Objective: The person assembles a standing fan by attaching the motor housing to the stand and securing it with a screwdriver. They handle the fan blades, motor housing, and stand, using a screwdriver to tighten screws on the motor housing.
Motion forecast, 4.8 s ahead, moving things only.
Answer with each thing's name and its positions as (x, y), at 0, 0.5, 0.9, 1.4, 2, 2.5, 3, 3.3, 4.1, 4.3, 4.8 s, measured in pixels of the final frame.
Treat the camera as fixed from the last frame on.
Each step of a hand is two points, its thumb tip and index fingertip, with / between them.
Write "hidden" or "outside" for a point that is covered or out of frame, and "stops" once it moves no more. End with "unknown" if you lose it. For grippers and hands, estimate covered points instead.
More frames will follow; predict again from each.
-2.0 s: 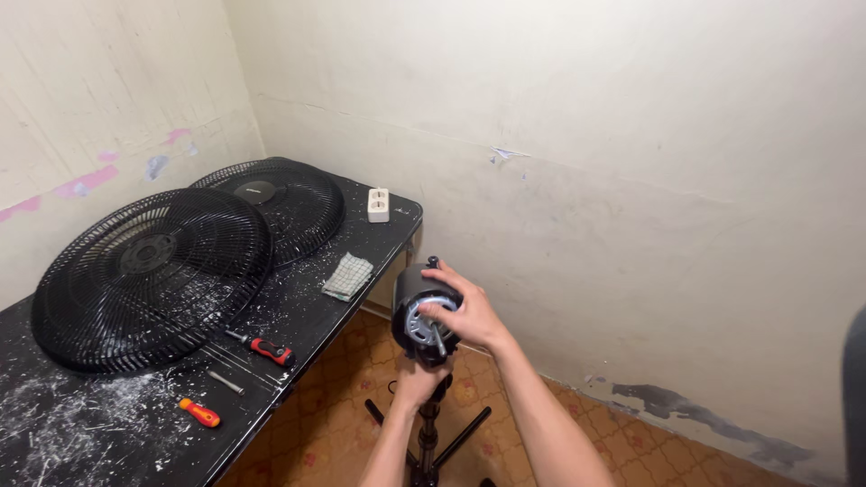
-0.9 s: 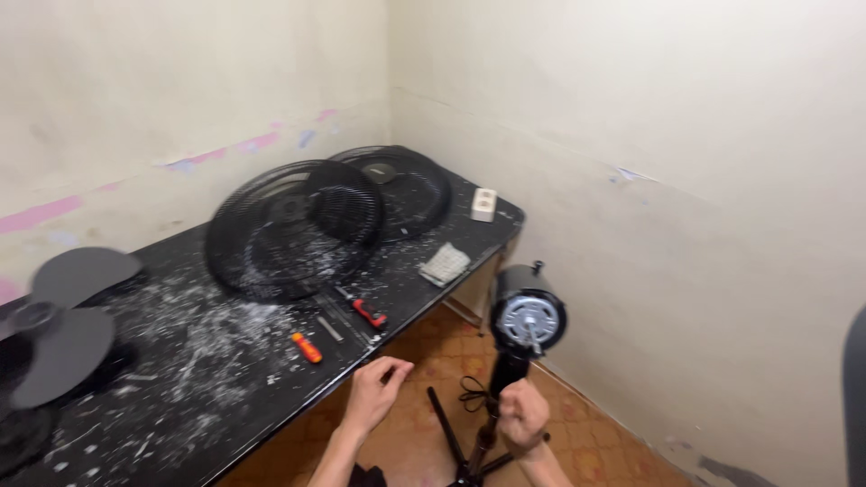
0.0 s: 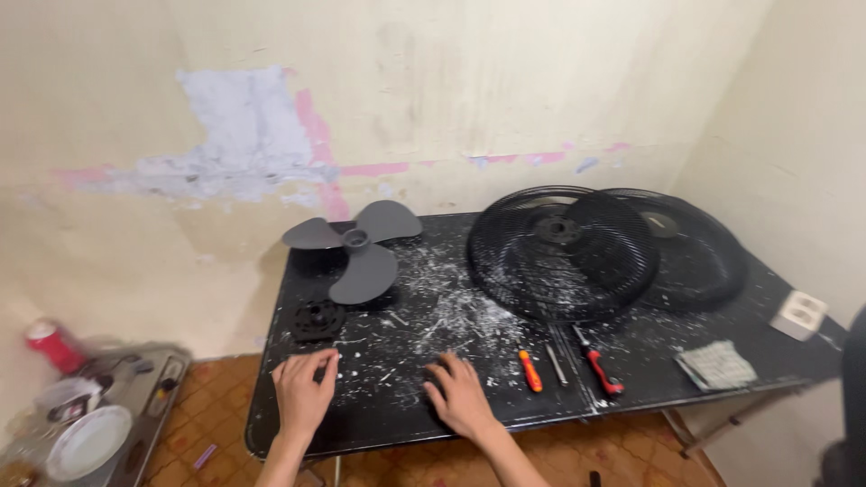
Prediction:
round black slotted motor cover: (318, 321) (320, 318) (324, 321) (325, 321) (317, 309) (401, 303) (487, 337) (579, 378) outside outside outside
left hand: (335, 360)/(333, 355) (313, 313)/(305, 297) (326, 317)/(315, 305) (328, 319)/(317, 307) (317, 308)/(308, 301) (392, 308)/(398, 295) (475, 347)/(489, 330) (561, 383)/(579, 370) (735, 471)/outside outside outside
right hand: (427, 385)/(430, 365) (424, 378)/(429, 354) (426, 378)/(431, 355) (427, 380)/(431, 357) (432, 384)/(436, 360) (470, 366)/(466, 356) (551, 395)/(547, 373) (630, 436)/(638, 408) outside outside outside

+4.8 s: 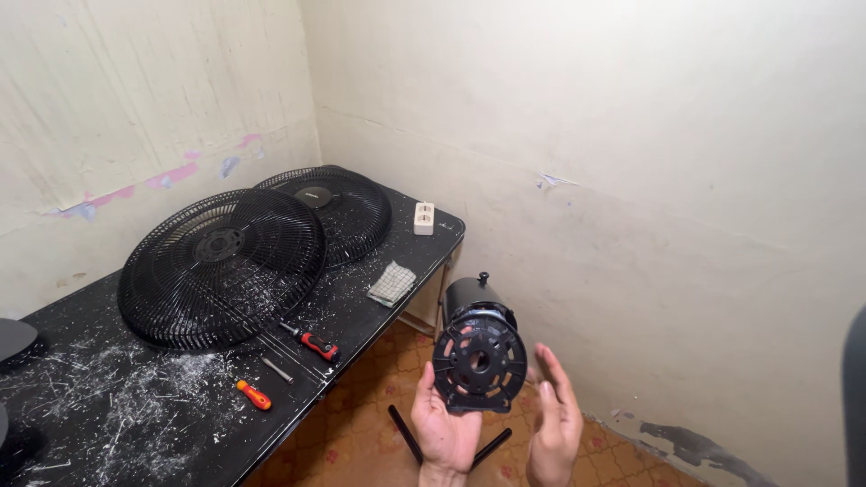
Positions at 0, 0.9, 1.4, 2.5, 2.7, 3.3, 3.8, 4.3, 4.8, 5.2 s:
round black slotted motor cover: (479, 361) (525, 346) (506, 354) (488, 358) (481, 350) (481, 335) stops
left hand: (426, 365)/(454, 334) (436, 354)/(443, 321) (460, 359)/(460, 326) (414, 335)/(419, 314) (446, 330)/(444, 289) (472, 330)/(471, 299) (476, 332)/(467, 295) (467, 333)/(462, 294) (470, 336)/(466, 287) (468, 331)/(468, 284)
right hand: (546, 383)/(546, 349) (559, 374)/(548, 345) (533, 382)/(530, 352) (493, 376)/(491, 351) (485, 366)/(484, 342) (487, 350)/(486, 323) (498, 362)/(503, 317) (503, 329)/(496, 289) (504, 334)/(495, 294) (498, 323)/(497, 294)

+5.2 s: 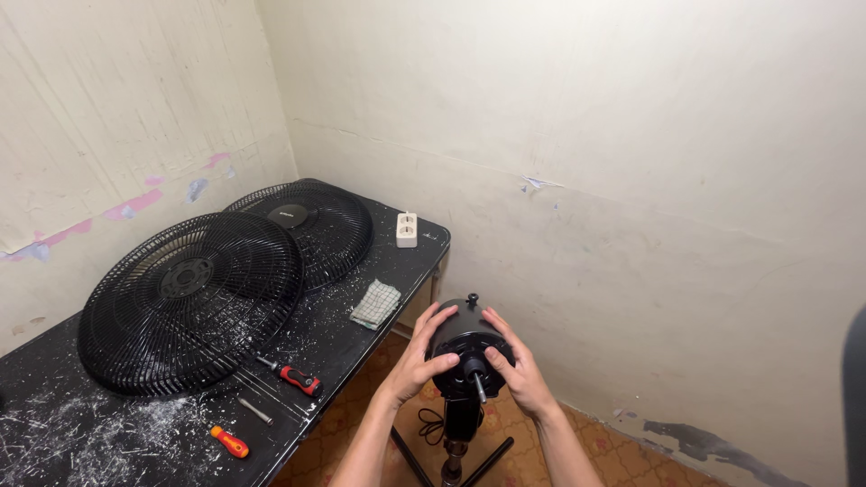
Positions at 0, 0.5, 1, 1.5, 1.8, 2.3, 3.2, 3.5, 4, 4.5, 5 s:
left hand: (454, 364)/(452, 308) (458, 366)/(458, 312) (419, 313)/(431, 292) (449, 320)/(456, 308) (444, 318)/(450, 305) (492, 359)/(484, 314) (498, 359)/(485, 324) (498, 361)/(486, 328) (520, 332)/(493, 326) (506, 313)/(489, 322) (519, 329)/(494, 313)
right hand: (487, 351)/(484, 316) (466, 350)/(482, 314) (452, 363)/(455, 320) (451, 353)/(465, 328) (447, 357)/(455, 321) (524, 323)/(510, 303) (473, 291)/(448, 310) (475, 292)/(452, 307) (490, 301)/(464, 304) (510, 320)/(482, 323) (497, 370)/(491, 379)

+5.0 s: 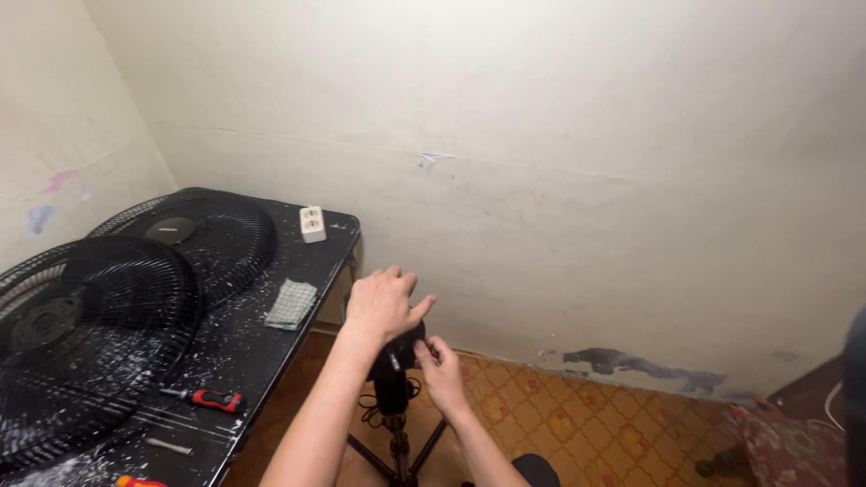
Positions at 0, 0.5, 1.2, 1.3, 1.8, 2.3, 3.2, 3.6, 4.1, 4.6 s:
round black slotted motor cover: (394, 345) (385, 345) (379, 336) (382, 335) (380, 338) (380, 341) (393, 336) (393, 337) (393, 332) (394, 327)
left hand: (428, 298)/(404, 288) (429, 310)/(403, 306) (336, 297)/(364, 290) (339, 293)/(371, 287) (337, 300)/(369, 293) (334, 304)/(368, 298) (332, 303)/(366, 294) (334, 308)/(362, 296) (342, 338)/(332, 301) (360, 312)/(355, 295)
right hand: (417, 340)/(414, 350) (398, 347)/(401, 328) (442, 311)/(412, 309) (442, 308)/(412, 316) (440, 317)/(416, 322) (433, 318)/(413, 321) (361, 373)/(430, 323) (355, 377)/(424, 326) (414, 330)/(426, 295) (391, 291)/(383, 285)

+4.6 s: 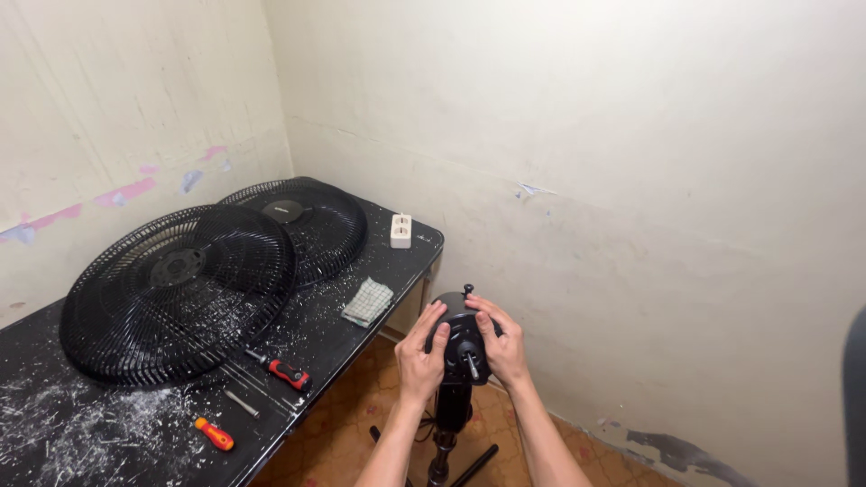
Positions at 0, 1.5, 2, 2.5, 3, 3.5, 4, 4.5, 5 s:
left hand: (446, 324)/(442, 307) (461, 380)/(464, 371) (412, 408)/(403, 387) outside outside outside outside outside outside
right hand: (478, 312)/(469, 304) (471, 311)/(466, 302) (481, 312)/(474, 297) (417, 361)/(411, 346) (183, 479)/(159, 451) outside/(152, 450) (166, 480)/(168, 434) (181, 465)/(181, 428) outside

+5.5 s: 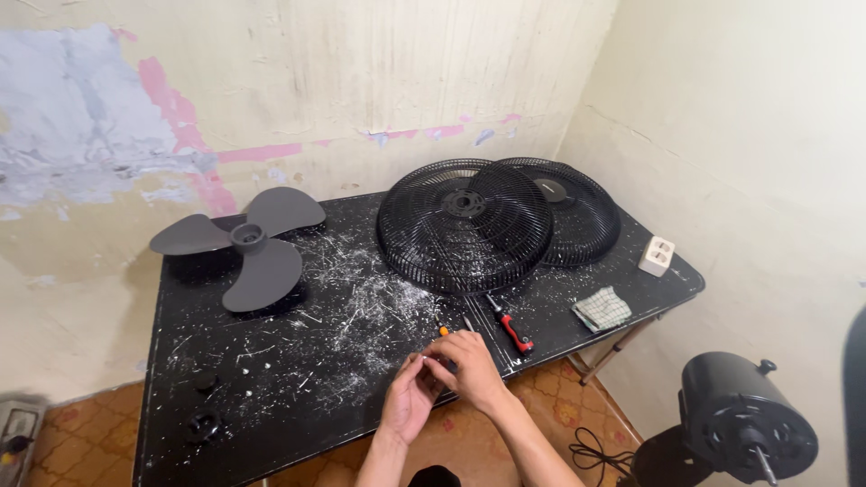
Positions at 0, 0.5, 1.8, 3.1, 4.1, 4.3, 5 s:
orange-handled screwdriver: (444, 331) hidden (480, 339) outside outside outside outside
small silver screw: (422, 357) hidden (418, 344) (701, 404) (740, 424) (741, 426) (765, 445)
left hand: (416, 359)/(420, 358) (391, 331)/(439, 310) (379, 318)/(436, 291) (635, 341)/(725, 339) (670, 353)/(767, 359) (670, 354)/(767, 361) (720, 372)/(806, 391)
right hand: (430, 365)/(428, 352) (432, 375)/(432, 361) (482, 346)/(484, 342) outside outside outside outside/(767, 446)

